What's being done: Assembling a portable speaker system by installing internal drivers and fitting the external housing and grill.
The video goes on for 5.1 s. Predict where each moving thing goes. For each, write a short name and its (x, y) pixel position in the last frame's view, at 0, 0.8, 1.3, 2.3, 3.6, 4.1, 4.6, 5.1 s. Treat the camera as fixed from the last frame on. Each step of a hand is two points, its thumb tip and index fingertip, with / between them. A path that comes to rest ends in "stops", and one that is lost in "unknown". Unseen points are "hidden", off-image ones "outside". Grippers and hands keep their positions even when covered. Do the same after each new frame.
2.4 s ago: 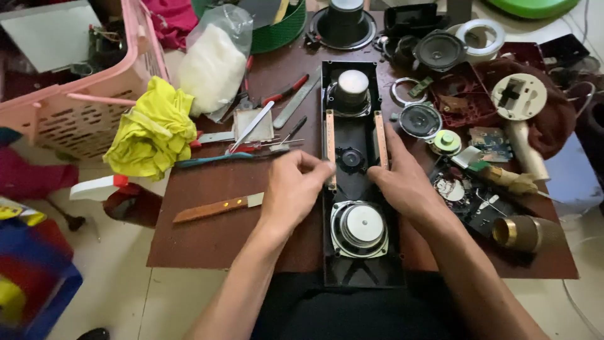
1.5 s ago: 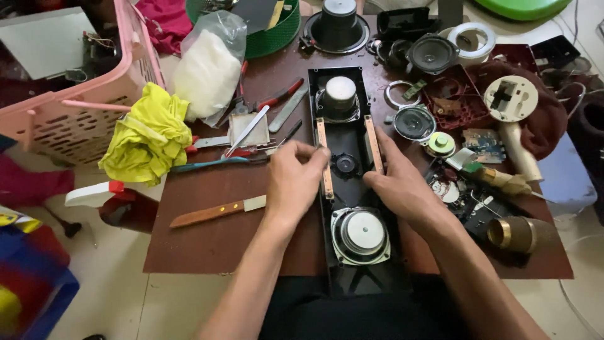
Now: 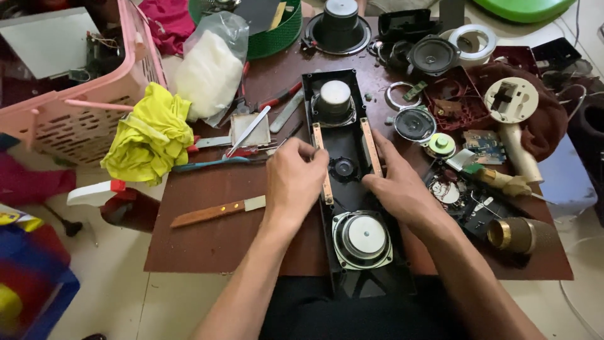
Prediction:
small dark scraping piece: (319, 149) (315, 124) (324, 135) (315, 154) (326, 166) (316, 180) hidden hidden
left hand: (320, 154)/(318, 159) (317, 128)/(314, 133) (319, 138)/(318, 138) (312, 159)/(309, 155) (322, 165)/(316, 163) (311, 181)/(312, 179) (308, 149)/(308, 152) (307, 144)/(307, 146)
right hand: (362, 182)/(367, 128) (360, 184)/(367, 127) (368, 143)/(392, 109) (359, 157)/(381, 132) (358, 168)/(370, 144) (349, 157)/(367, 123) (355, 170)/(362, 116) (356, 170)/(363, 114)

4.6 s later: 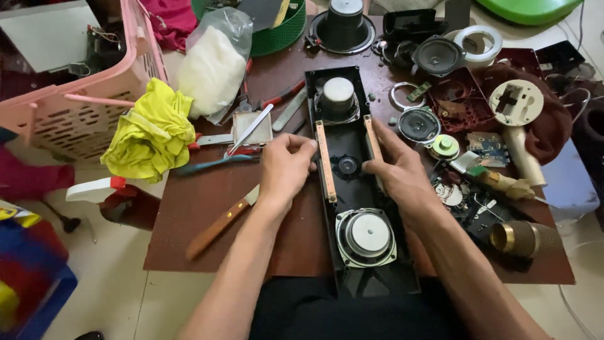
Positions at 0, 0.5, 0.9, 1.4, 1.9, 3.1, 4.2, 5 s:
black speaker housing with drivers: (353, 179) (356, 178) (355, 178) (354, 178) (354, 179) (362, 163) (360, 167) (361, 177)
left hand: (315, 146)/(314, 149) (314, 141)/(313, 144) (312, 143)/(313, 144) (316, 172)/(315, 174) (316, 173)/(317, 175) (324, 173)/(323, 175) (327, 205)/(324, 205) (324, 149)/(323, 151)
right hand: (362, 168)/(371, 114) (363, 169)/(371, 113) (361, 169)/(371, 114) (363, 169)/(374, 116) (365, 168)/(375, 114) (378, 157)/(398, 107) (372, 159)/(385, 103) (373, 173)/(383, 114)

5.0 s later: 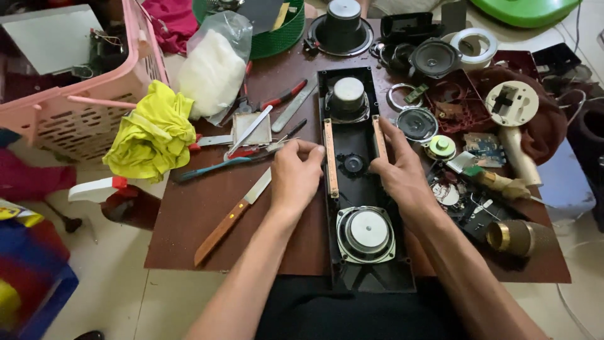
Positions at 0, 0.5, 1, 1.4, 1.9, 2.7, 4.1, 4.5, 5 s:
small dark scraping piece: hidden hidden hidden hidden hidden hidden (318, 160) (393, 164) (384, 158)
left hand: (321, 151)/(320, 153) (310, 106)/(309, 109) (314, 114)/(312, 117) (315, 115)/(314, 117) (312, 110)/(310, 113) (310, 110)/(308, 114) (313, 165)/(311, 163) (354, 164)/(357, 164) (337, 180)/(326, 146)
right hand: (370, 173)/(378, 115) (366, 175)/(373, 117) (367, 170)/(378, 116) (368, 170)/(377, 116) (365, 173)/(373, 117) (365, 172)/(374, 118) (389, 145)/(395, 124) (401, 151)/(395, 148) (383, 156)/(387, 156)

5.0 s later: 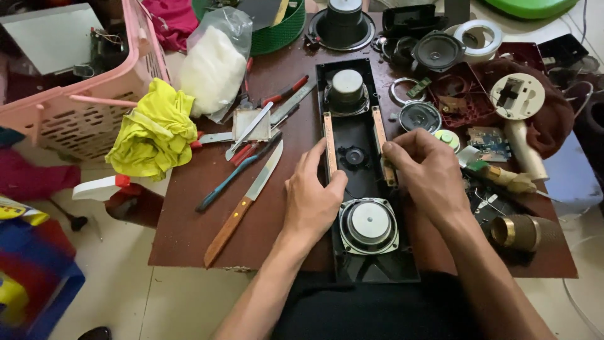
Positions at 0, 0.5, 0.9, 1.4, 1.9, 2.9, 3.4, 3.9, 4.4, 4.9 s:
small dark scraping piece: (386, 151) (385, 144) (379, 122) (383, 123) (385, 115) (391, 126) (385, 121) (384, 124) hidden hidden
left hand: (339, 175)/(328, 140) (337, 176)/(326, 141) (338, 176)/(327, 139) (338, 177)/(331, 141) (335, 178)/(328, 142) (338, 146)/(328, 124) stops
right hand: (385, 149)/(389, 149) (388, 154)/(393, 143) (374, 131)/(387, 125) (383, 126)/(390, 124) (386, 118)/(386, 129) (382, 135)/(387, 149) (369, 126)/(389, 128) (370, 132)/(384, 139) (372, 136)/(387, 142) (371, 141)/(384, 148)

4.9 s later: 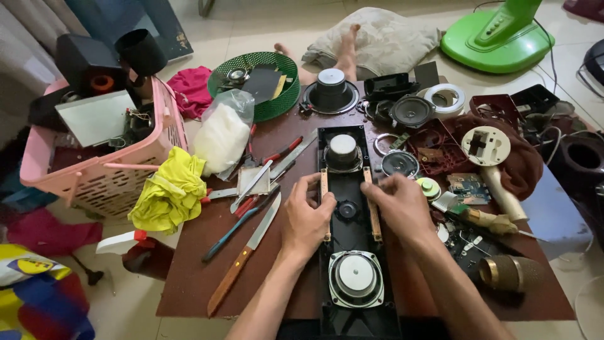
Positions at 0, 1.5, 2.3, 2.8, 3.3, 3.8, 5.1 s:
right hand: (360, 188)/(373, 194) (358, 196)/(372, 201) (360, 215)/(371, 222) (374, 211)/(376, 219) (368, 214)/(378, 213) (380, 187)/(379, 186) (377, 218)/(379, 218)

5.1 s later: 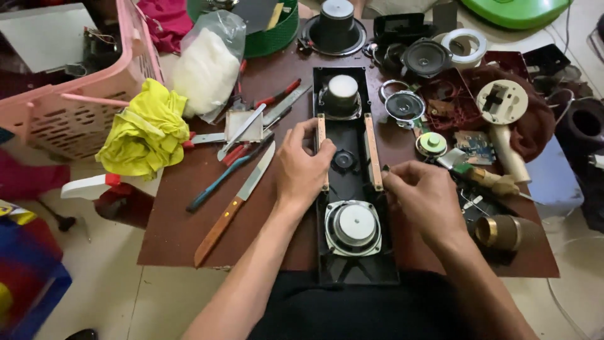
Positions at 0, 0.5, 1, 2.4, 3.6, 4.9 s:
black speaker housing with drivers: (349, 173) (346, 169) (349, 169) (341, 146) stops
small dark scraping piece: (386, 169) (385, 156) (383, 132) (357, 180) (324, 175) (310, 192)
left hand: (330, 143)/(320, 124) (326, 141)/(317, 118) (328, 142)/(318, 118) (327, 135)/(315, 117) (326, 187)/(325, 168) (311, 199)/(312, 201)
right hand: (383, 180)/(383, 180) (376, 168)/(381, 170) (376, 140)/(379, 144) (359, 191)/(358, 184) (332, 184)/(329, 176) (323, 198)/(325, 172)

